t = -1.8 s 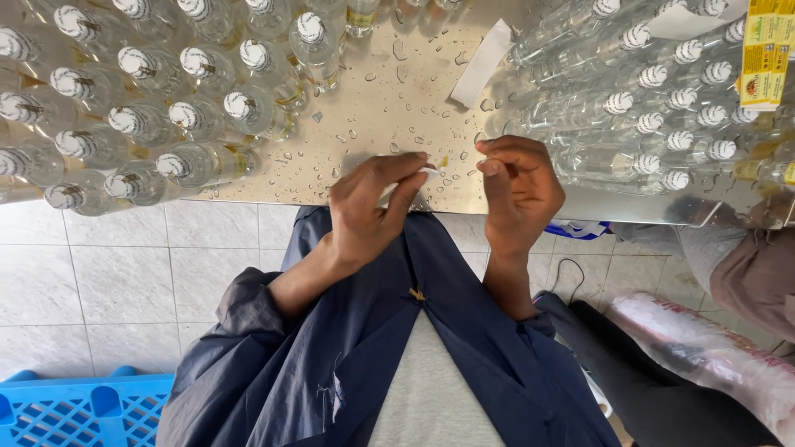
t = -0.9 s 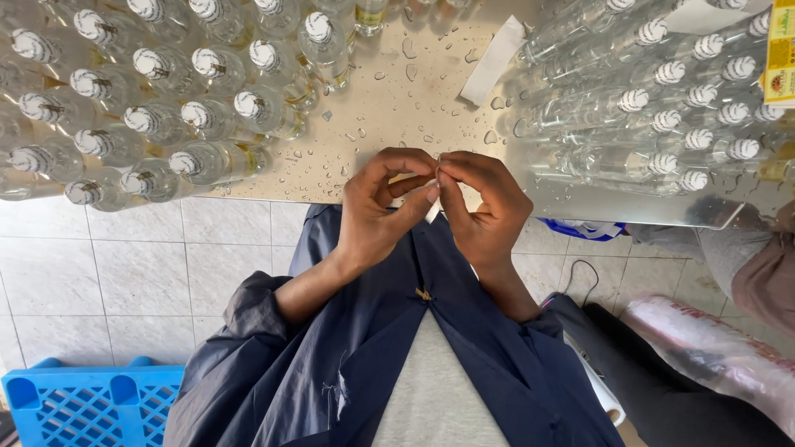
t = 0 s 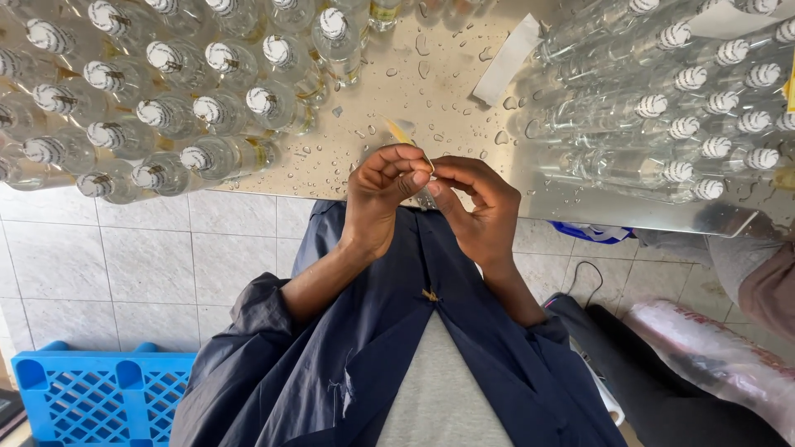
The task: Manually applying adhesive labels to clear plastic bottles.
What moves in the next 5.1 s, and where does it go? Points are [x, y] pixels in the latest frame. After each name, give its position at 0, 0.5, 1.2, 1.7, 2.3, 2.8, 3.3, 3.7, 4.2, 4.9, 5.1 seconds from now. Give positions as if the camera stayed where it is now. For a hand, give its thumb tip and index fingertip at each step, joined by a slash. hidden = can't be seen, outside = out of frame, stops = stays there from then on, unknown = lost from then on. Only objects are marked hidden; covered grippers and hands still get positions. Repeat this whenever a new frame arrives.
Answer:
yellow printed label: [411, 144] [390, 148] [393, 149] [413, 151] [426, 167] [427, 168] [426, 171] [410, 152] [402, 150] [380, 146] [366, 144]
white label backing strip: hidden hidden hidden hidden hidden hidden [427, 183] [414, 162] [419, 172] stops
left hand: [427, 174]/[419, 151] [431, 185]/[424, 165] [429, 186]/[422, 166] [430, 184]/[421, 165] [430, 183]/[423, 161] [429, 187]/[423, 165] [423, 189]/[419, 163] [415, 178]/[420, 179] [427, 184]/[416, 186] [423, 189]/[410, 199] [421, 187]/[403, 196]
right hand: [431, 181]/[436, 169] [436, 187]/[438, 178] [435, 186]/[433, 180] [429, 178]/[431, 174] [440, 178]/[435, 177] [438, 178]/[436, 178] [433, 176]/[433, 178] [426, 173]/[427, 169] [439, 174]/[439, 171] [447, 170]/[444, 170] [446, 167]/[443, 167]

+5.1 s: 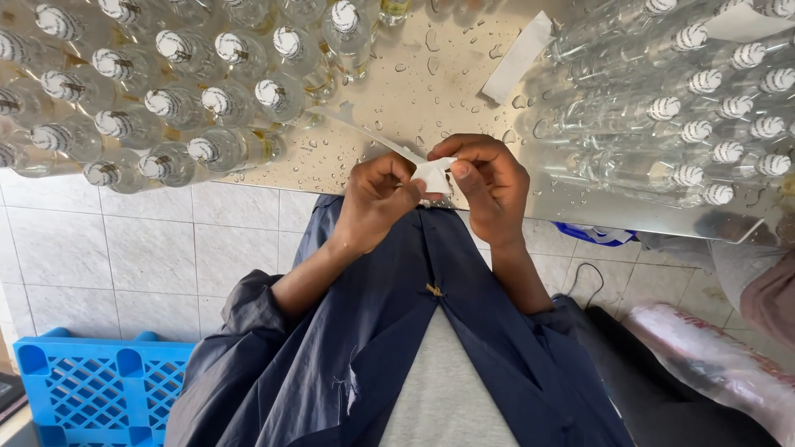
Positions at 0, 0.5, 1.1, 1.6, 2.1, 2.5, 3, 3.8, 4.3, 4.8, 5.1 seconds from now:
yellow printed label: [378, 139] [361, 147] [419, 126] [454, 221] [539, 214] [554, 283] [564, 277] [476, 208] [469, 212] [472, 214] [480, 217]
white label backing strip: [431, 174] [424, 172] [424, 170] [503, 160] [573, 151] [585, 272] hidden hidden hidden hidden hidden
clear plastic bottle with white cap: [601, 119] [601, 119] [601, 119] [601, 119] [601, 119] [601, 119] [550, 161] [442, 160] [437, 160] [441, 167] [447, 158]
left hand: [432, 184]/[414, 193] [416, 182]/[405, 195] [389, 162]/[379, 169] [428, 183]/[425, 186] [494, 126]/[504, 142] [564, 148]/[583, 94] [539, 200]/[543, 154] [418, 167]/[429, 119] [417, 167]/[426, 121] [428, 179]/[427, 125] [458, 233]/[432, 132]
right hand: [458, 164]/[455, 164] [439, 163]/[442, 159] [469, 172]/[466, 174] [439, 217]/[497, 154] [551, 211]/[551, 181] [562, 279]/[594, 267] [564, 266]/[566, 260] [457, 205]/[463, 198] [447, 212]/[453, 204] [450, 212]/[456, 206] [456, 214]/[456, 208]

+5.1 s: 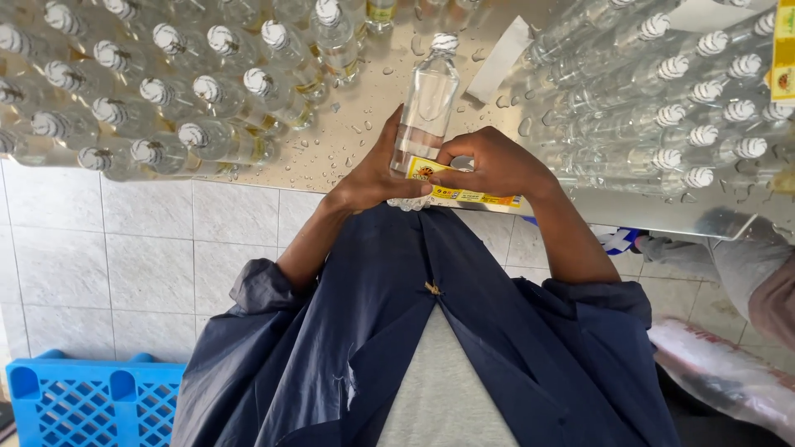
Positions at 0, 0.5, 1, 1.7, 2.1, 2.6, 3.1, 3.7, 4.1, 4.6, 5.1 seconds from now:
yellow printed label: [462, 185] [455, 180] [424, 137] [447, 206] [397, 172] [410, 165] [419, 201] [445, 166] [446, 150] [423, 161] [417, 156]
white label backing strip: hidden hidden hidden [440, 170] [525, 96] [535, 78] stops
clear plastic bottle with white cap: [425, 122] [420, 120] [389, 81] [400, 137] [344, 148] [388, 118] [431, 141] [439, 109] [436, 91] [419, 94] [406, 95]
left hand: [440, 198]/[412, 104] [387, 126]/[418, 100] [363, 105]/[378, 75] [386, 161]/[386, 118] [337, 160]/[348, 137] [411, 139]/[372, 118] [469, 35]/[469, 74] [452, 19]/[450, 31] [427, 1]/[427, 7] [422, 24]/[409, 5] [396, 24]/[386, 19]
right hand: [438, 184]/[439, 179] [480, 120]/[500, 83] [405, 256]/[403, 249] [419, 176]/[423, 165] [533, 104]/[559, 97] [381, 178]/[421, 123] [458, 200]/[401, 163] [463, 164]/[406, 177] [463, 164]/[434, 148] [444, 141]/[403, 150] [417, 170]/[405, 150]

